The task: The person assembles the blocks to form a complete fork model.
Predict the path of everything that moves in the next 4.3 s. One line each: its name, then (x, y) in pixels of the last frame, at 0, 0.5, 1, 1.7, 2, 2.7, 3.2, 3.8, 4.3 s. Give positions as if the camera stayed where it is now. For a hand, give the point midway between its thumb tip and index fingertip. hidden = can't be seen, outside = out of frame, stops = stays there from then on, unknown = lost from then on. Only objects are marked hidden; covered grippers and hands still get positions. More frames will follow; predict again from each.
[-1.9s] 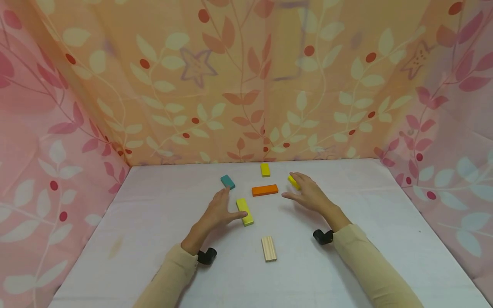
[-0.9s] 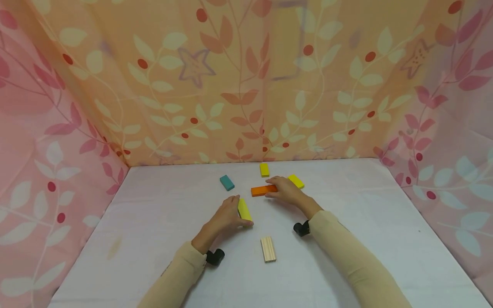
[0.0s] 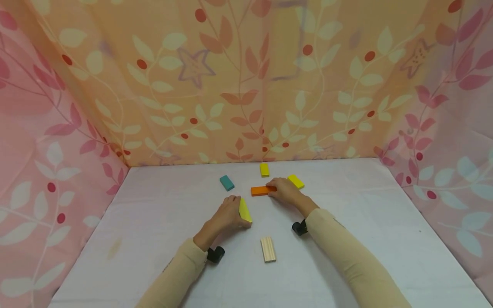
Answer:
long pale yellow block: (245, 210) (252, 207) (263, 211) (267, 211) stops
left hand: (245, 213) (254, 210) (265, 212) (269, 213) (269, 213) (269, 215) (266, 217) stops

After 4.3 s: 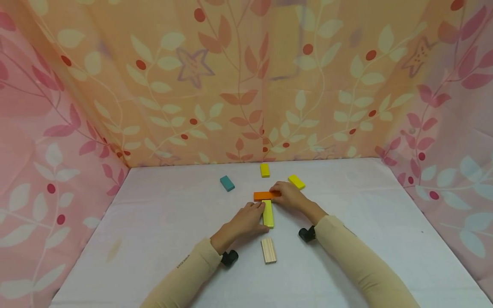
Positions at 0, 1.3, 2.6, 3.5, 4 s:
right hand: (269, 197) (269, 198) (274, 229) (267, 262) (264, 259)

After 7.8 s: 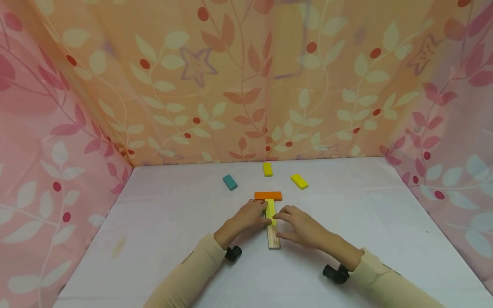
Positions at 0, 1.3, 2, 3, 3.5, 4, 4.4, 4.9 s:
right hand: (274, 229) (295, 179) (295, 177) (294, 179) (294, 178) (296, 183) stops

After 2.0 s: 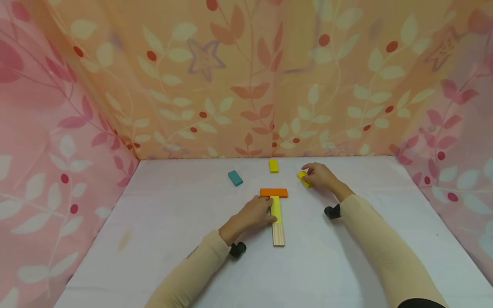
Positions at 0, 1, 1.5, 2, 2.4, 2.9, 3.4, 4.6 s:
small yellow block: (305, 179) (306, 180) (305, 180) (305, 180) (304, 180) (303, 179) (299, 176) (285, 176)
right hand: (302, 175) (300, 177) (301, 176) (303, 181) (303, 182) (299, 181) (297, 176) (281, 178)

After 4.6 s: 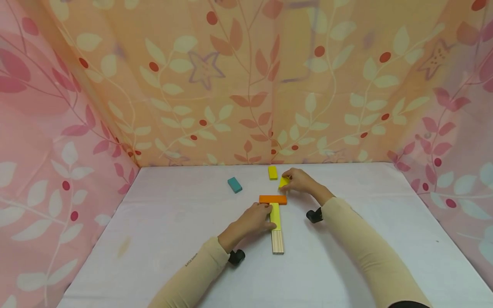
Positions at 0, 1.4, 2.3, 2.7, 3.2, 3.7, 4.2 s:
right hand: (280, 184) (282, 187) (282, 188) (282, 186) (279, 174) (269, 171) (269, 172)

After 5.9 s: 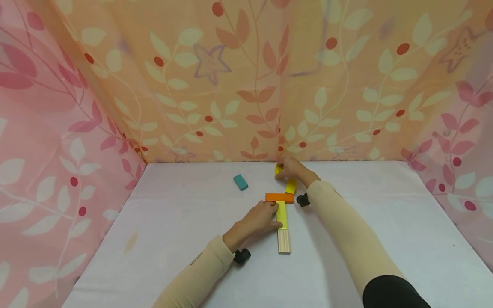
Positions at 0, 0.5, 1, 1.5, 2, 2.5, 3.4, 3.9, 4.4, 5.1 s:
small yellow block: (279, 172) (280, 175) (279, 183) stops
right hand: (275, 173) (276, 176) (276, 184) (276, 188) (277, 187) (277, 187) (285, 184) (287, 200) (284, 217) (281, 224)

